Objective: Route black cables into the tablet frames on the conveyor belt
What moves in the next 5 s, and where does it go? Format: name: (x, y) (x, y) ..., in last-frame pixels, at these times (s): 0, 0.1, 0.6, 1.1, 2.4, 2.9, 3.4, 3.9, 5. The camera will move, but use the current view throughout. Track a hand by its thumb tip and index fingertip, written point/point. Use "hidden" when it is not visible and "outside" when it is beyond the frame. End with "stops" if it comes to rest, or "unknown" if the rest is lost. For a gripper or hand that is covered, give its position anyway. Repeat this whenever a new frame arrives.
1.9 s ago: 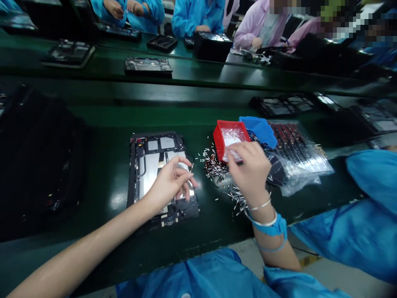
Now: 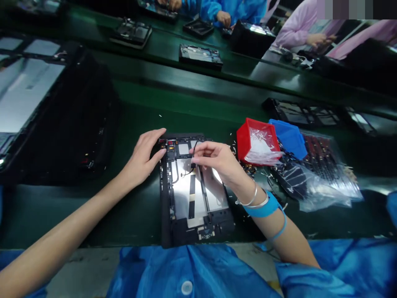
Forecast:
thin black cable: (193, 159) (181, 156) (176, 174) (176, 175) (177, 172) (177, 172) (177, 172) (177, 172) hidden
left hand: (165, 150)/(168, 135) (156, 162)/(162, 147) (152, 205)/(166, 189) (154, 204)/(169, 189) (155, 200)/(168, 187) (156, 200)/(168, 189) (164, 203)/(177, 187) (165, 203)/(178, 188) unknown
right hand: (188, 160)/(192, 154) (177, 157)/(181, 149) (174, 172)/(177, 169) (176, 170)/(176, 170) (175, 166)/(176, 168) (176, 167)/(178, 168) (177, 167)/(178, 168) (177, 165)/(176, 170) (230, 180)/(219, 160)

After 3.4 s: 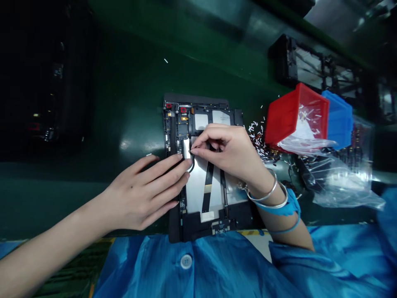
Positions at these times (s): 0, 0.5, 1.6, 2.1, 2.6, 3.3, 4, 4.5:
black tablet frame with silver panel: hidden hidden (194, 162) (194, 162) (194, 162) (192, 174) (217, 191) (217, 191)
black tablet frame with silver panel: (208, 172) (208, 172) hidden hidden (299, 52) stops
thin black cable: hidden hidden hidden hidden (308, 176) (303, 168) (304, 172) (293, 156)
right hand: (192, 149)/(194, 152) (192, 147)/(191, 153) (291, 188)/(262, 148) (263, 155)/(264, 157) (316, 183)/(310, 183) (306, 175)/(300, 173) (312, 168)/(315, 171) (312, 156)/(296, 152)

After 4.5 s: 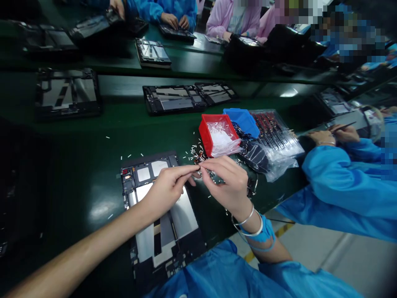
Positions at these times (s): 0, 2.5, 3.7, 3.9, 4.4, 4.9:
black tablet frame with silver panel: hidden (126, 210) (160, 211) stops
thin black cable: (200, 170) (232, 147) (112, 213) (115, 212) (118, 206) (118, 205)
left hand: (193, 173)/(201, 173) (124, 286)/(114, 273) (116, 254)/(116, 229) (116, 252)/(116, 230) (126, 252)/(127, 220) (122, 249)/(131, 222)
right hand: (205, 166)/(197, 167) (221, 151)/(225, 147) (122, 200)/(123, 202) (126, 198)/(127, 200) (128, 194)/(129, 197) (130, 194)/(129, 196)

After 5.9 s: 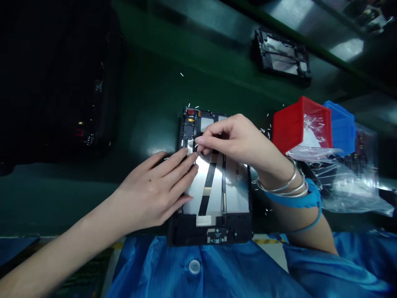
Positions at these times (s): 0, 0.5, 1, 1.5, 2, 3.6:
black tablet frame with silver panel: (284, 56) (284, 56) (284, 56) (284, 56) (284, 56) (267, 43)
black tablet frame with silver panel: (213, 178) (213, 178) (213, 178) (213, 178) (205, 92) outside
thin black cable: (195, 146) (192, 147) (195, 149) (199, 162) (202, 55) hidden
left hand: (192, 193)/(198, 167) (190, 193)/(197, 169) (190, 194)/(197, 169) (170, 193)/(180, 161) (170, 133)/(170, 79) (274, 24)/(278, 25)
right hand: (192, 139)/(201, 155) (196, 146)/(197, 150) (213, 142)/(211, 144) (249, 189)/(249, 172) (311, 190)/(287, 158) (298, 179)/(295, 172)

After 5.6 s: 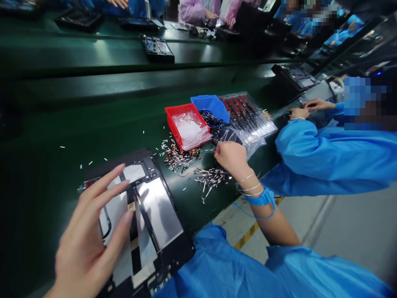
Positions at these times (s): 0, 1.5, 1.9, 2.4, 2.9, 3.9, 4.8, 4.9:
thin black cable: (212, 150) (145, 168) (155, 159) (143, 175) (94, 224) (109, 223) stops
right hand: (221, 151)/(218, 153) (151, 162)/(144, 165) (161, 151)/(158, 155) (145, 172)/(145, 176) (83, 229)/(107, 219) (111, 216)/(112, 221) (173, 141)/(173, 128) (163, 145)/(167, 145)

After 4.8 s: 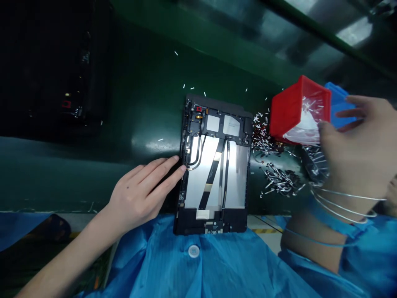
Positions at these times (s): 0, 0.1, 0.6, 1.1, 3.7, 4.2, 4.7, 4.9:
black tablet frame with silver panel: (215, 170) (215, 170) (215, 170) (215, 170) hidden (305, 4) stops
thin black cable: hidden hidden hidden hidden hidden (287, 174) (309, 184) (304, 199)
left hand: (163, 181)/(183, 169) (163, 179)/(186, 170) (162, 180)/(184, 171) (181, 190)/(193, 171) unknown
right hand: (315, 120)/(325, 104) (306, 118)/(298, 119) (206, 139)/(205, 135) (201, 140)/(206, 139) (333, 178)/(321, 175) (294, 174)/(287, 175) (317, 188)/(307, 187) (298, 200)/(294, 201)

